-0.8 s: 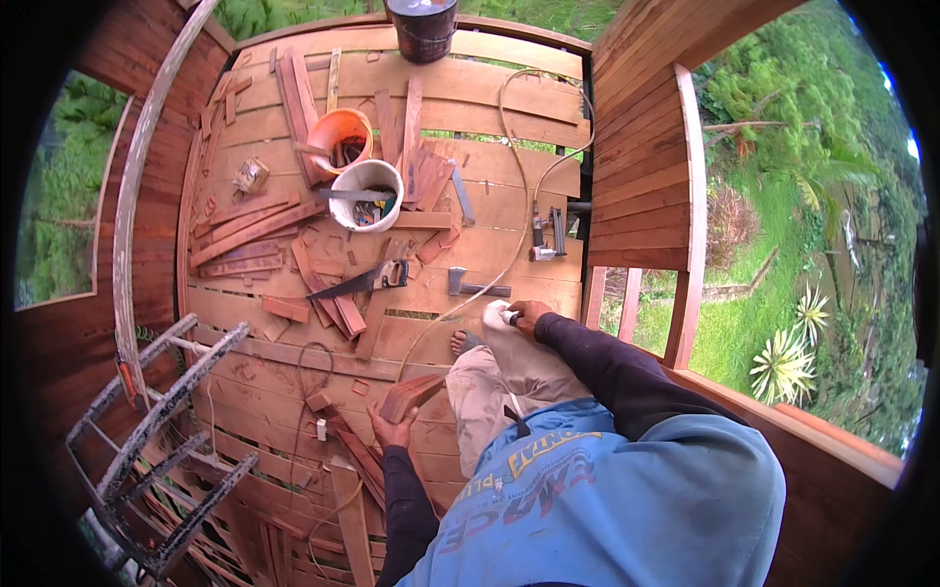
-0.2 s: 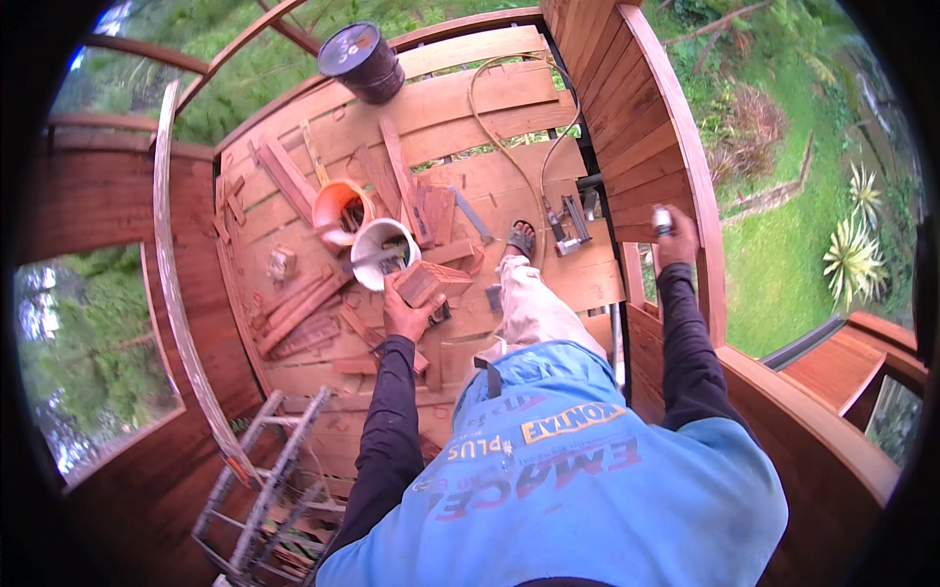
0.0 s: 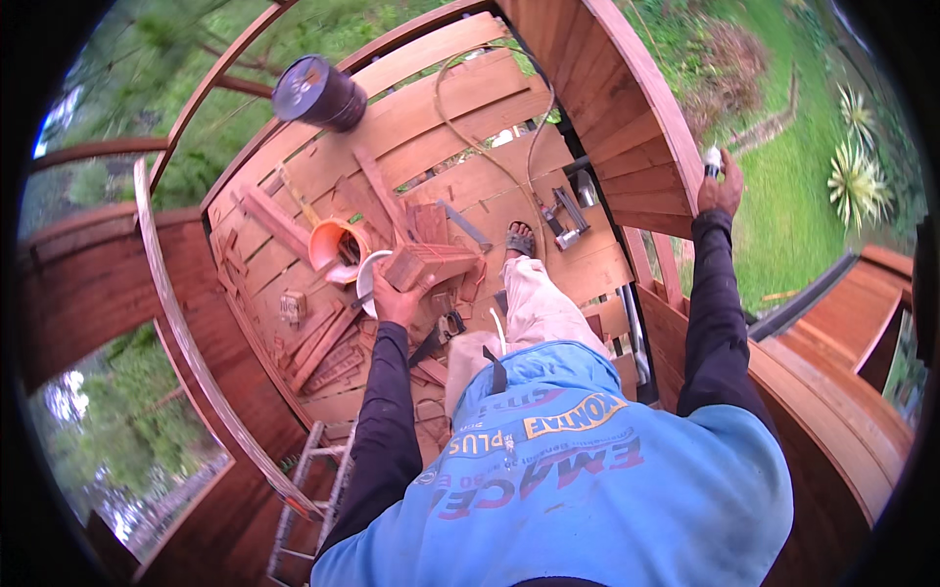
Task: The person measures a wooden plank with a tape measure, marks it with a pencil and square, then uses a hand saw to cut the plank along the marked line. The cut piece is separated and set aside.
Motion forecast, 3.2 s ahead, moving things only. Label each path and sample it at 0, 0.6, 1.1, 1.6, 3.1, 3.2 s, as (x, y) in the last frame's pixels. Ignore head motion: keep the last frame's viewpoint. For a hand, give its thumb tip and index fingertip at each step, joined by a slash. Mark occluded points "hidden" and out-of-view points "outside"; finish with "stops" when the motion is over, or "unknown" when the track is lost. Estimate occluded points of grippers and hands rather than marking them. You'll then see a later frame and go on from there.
bundle of reddish wooden planks: (429, 266) (506, 134) (543, 165) (555, 197) (519, 183) (519, 183)
small white bottle with black band: (712, 161) (678, 180) (674, 176) (675, 159) (524, 214) (517, 212)
tan air hose: (479, 148) (479, 148) (479, 148) hidden (534, 152) (532, 145)
left hand: (434, 277)/(391, 259) (488, 157)/(499, 124) (518, 170)/(547, 160) (558, 220)/(575, 221) (519, 166)/(535, 158) (506, 155)/(519, 144)
right hand: (713, 173)/(721, 152) (676, 190)/(688, 170) (676, 181)/(688, 166) (678, 159)/(694, 163) (532, 214)/(540, 199) (522, 212)/(531, 194)

